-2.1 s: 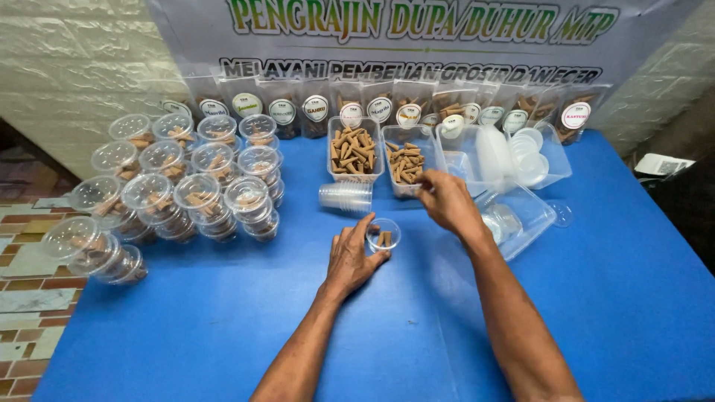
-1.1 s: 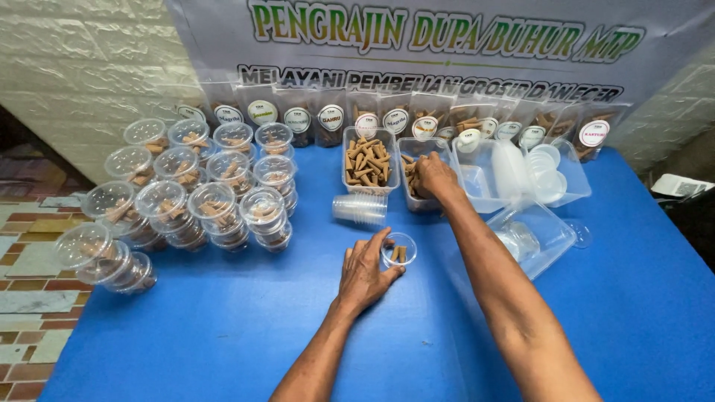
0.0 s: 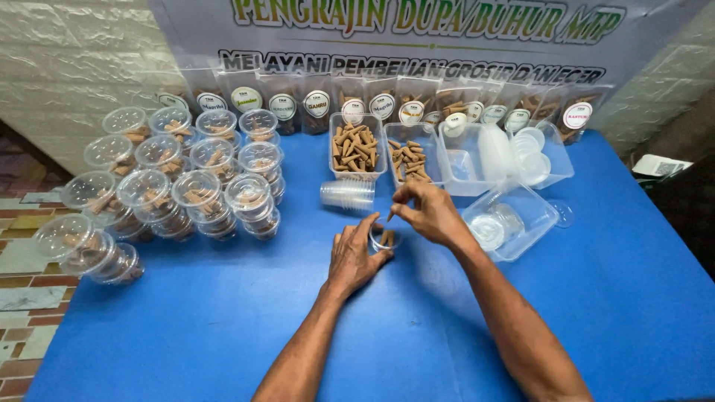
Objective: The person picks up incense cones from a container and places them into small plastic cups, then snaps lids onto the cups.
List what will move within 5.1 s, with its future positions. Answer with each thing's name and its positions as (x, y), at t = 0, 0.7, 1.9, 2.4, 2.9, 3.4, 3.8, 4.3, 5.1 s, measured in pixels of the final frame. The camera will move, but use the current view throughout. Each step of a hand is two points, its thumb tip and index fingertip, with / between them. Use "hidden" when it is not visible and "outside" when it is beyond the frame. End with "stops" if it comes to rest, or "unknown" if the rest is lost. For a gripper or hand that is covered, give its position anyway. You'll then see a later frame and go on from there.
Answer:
brown incense cone: (391, 214) (388, 235) hidden hidden hidden hidden hidden hidden hidden
brown incense cone: hidden hidden hidden (393, 146) (394, 157) (410, 161) (380, 234) hidden hidden
right hand: (389, 209)/(391, 199) (418, 224)/(410, 215) (412, 197)/(414, 183) (391, 171)/(389, 163) (389, 172)/(389, 165) (408, 171)/(408, 159) (380, 232)/(382, 227) (401, 261)/(403, 217) (396, 252)/(403, 228)

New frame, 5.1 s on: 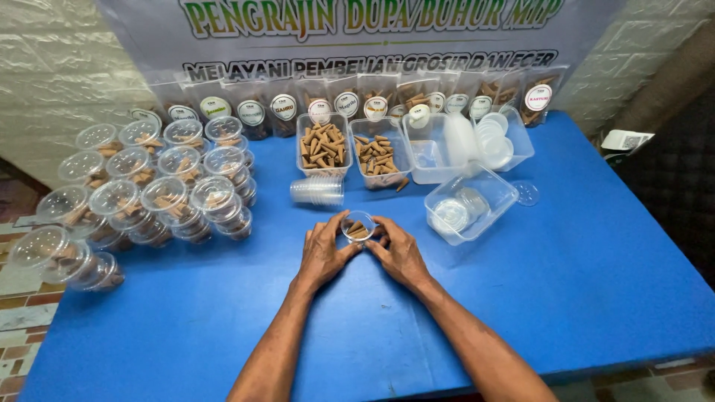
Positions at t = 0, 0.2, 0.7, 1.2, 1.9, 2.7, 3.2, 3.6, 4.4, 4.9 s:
clear round plastic lid: hidden hidden (452, 217) (452, 219) (442, 207) (369, 238) (372, 241) (370, 244) (373, 255) (372, 264)
left hand: (359, 251)/(349, 213) (361, 251)/(350, 215) (361, 254)/(350, 217) (362, 254)/(351, 218) (366, 240)/(347, 201) (366, 236)/(365, 230) (370, 241)/(367, 237) (366, 241)/(363, 240) (371, 254)/(368, 251) (372, 261)/(370, 257)
right hand: (366, 242)/(371, 218) (384, 230)/(382, 211) (456, 220)/(466, 211) (453, 218)/(458, 214) (450, 199)/(444, 195) (381, 236)/(379, 230) (383, 234)/(381, 232) (373, 241)/(371, 237) (377, 241)/(374, 246) (379, 250)/(375, 253)

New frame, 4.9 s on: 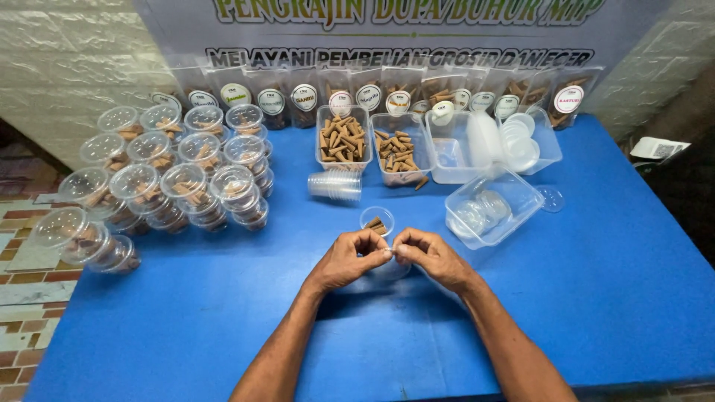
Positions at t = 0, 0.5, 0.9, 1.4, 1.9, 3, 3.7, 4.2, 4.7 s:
clear round plastic lid: (389, 260) (394, 254) (388, 241) (389, 241) (388, 238) (389, 224) (380, 221) stops
left hand: (389, 256)/(388, 252) (388, 251)/(387, 240) (385, 240)/(385, 235) (385, 242)/(384, 236) (387, 249)/(385, 228) (356, 215)/(351, 206) (385, 235)/(371, 217) (383, 233)/(370, 209) (389, 239)/(375, 204)
right hand: (397, 246)/(393, 249) (398, 243)/(395, 245) (402, 238)/(399, 236) (397, 243)/(396, 239) (397, 241)/(397, 234) (398, 232)/(402, 219) stops

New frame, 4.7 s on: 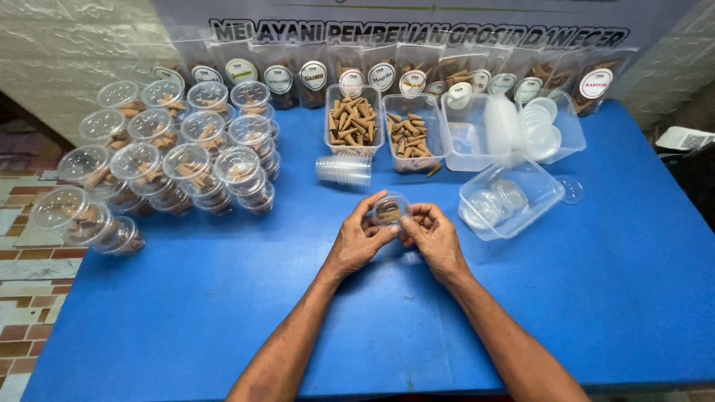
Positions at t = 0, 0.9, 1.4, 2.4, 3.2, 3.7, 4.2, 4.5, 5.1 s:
left hand: (399, 228)/(385, 191) (400, 228)/(391, 195) (394, 215)/(392, 192) (389, 210)/(387, 195) (393, 211)/(391, 196) (393, 213)/(390, 197) (389, 211)/(387, 197) stops
right hand: (404, 220)/(410, 209) (408, 217)/(415, 209) (406, 217)/(411, 201) (402, 222)/(410, 198) (411, 216)/(414, 196) (407, 219)/(410, 193) (406, 219)/(408, 200) stops

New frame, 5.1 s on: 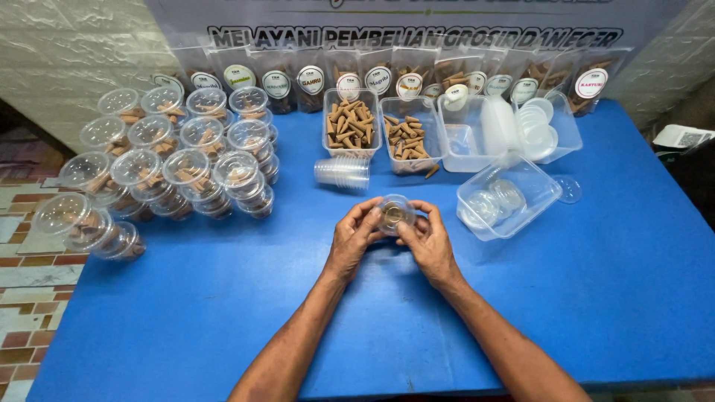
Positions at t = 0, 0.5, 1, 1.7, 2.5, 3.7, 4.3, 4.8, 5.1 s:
small clear plastic cup with incense cones: (393, 214) (395, 212) (399, 211) (401, 214) (397, 214) (400, 220) (394, 227) (394, 224) (373, 223)
clear round plastic lid: (393, 212) (395, 210) (399, 209) (401, 212) (396, 211) (400, 218) (394, 225) (394, 222) (373, 221)
left hand: (382, 208)/(383, 198) (385, 210)/(383, 195) (393, 217)/(385, 197) (391, 215)/(384, 199) (385, 211)/(383, 197) (394, 226)/(383, 195) (389, 252)/(379, 196) (388, 247)/(380, 226) (371, 245)/(364, 225)
right hand: (399, 225)/(409, 201) (399, 224)/(406, 197) (404, 220)/(411, 199) (413, 213)/(412, 192) (412, 214)/(407, 197) (413, 214)/(403, 208) (410, 248)/(417, 210) (402, 243)/(405, 225) (382, 240)/(385, 224)

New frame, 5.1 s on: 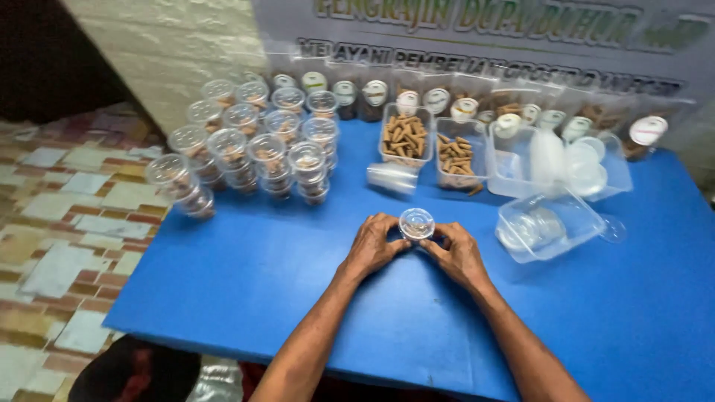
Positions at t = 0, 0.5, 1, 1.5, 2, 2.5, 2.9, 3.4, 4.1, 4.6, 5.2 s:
small clear plastic cup with incense cones: (417, 226) (286, 214) (240, 210) (240, 213) stops
clear round plastic lid: (417, 223) (285, 210) (238, 206) (239, 210) stops
left hand: (411, 245)/(407, 226) (291, 236)/(278, 223) (245, 230)/(231, 220) (243, 233)/(232, 225) (243, 233)/(231, 225) (242, 236)/(227, 227) (281, 232)/(277, 229) (427, 234)/(426, 227) (426, 237)/(426, 233) stops
right hand: (422, 244)/(427, 229) (303, 228)/(302, 210) (258, 218)/(256, 207) (257, 222)/(256, 211) (257, 224)/(258, 213) (264, 228)/(264, 215) (331, 252)/(332, 236) (456, 244)/(461, 238) (454, 243)/(463, 241) (446, 233)/(455, 230) (420, 197)/(422, 189)

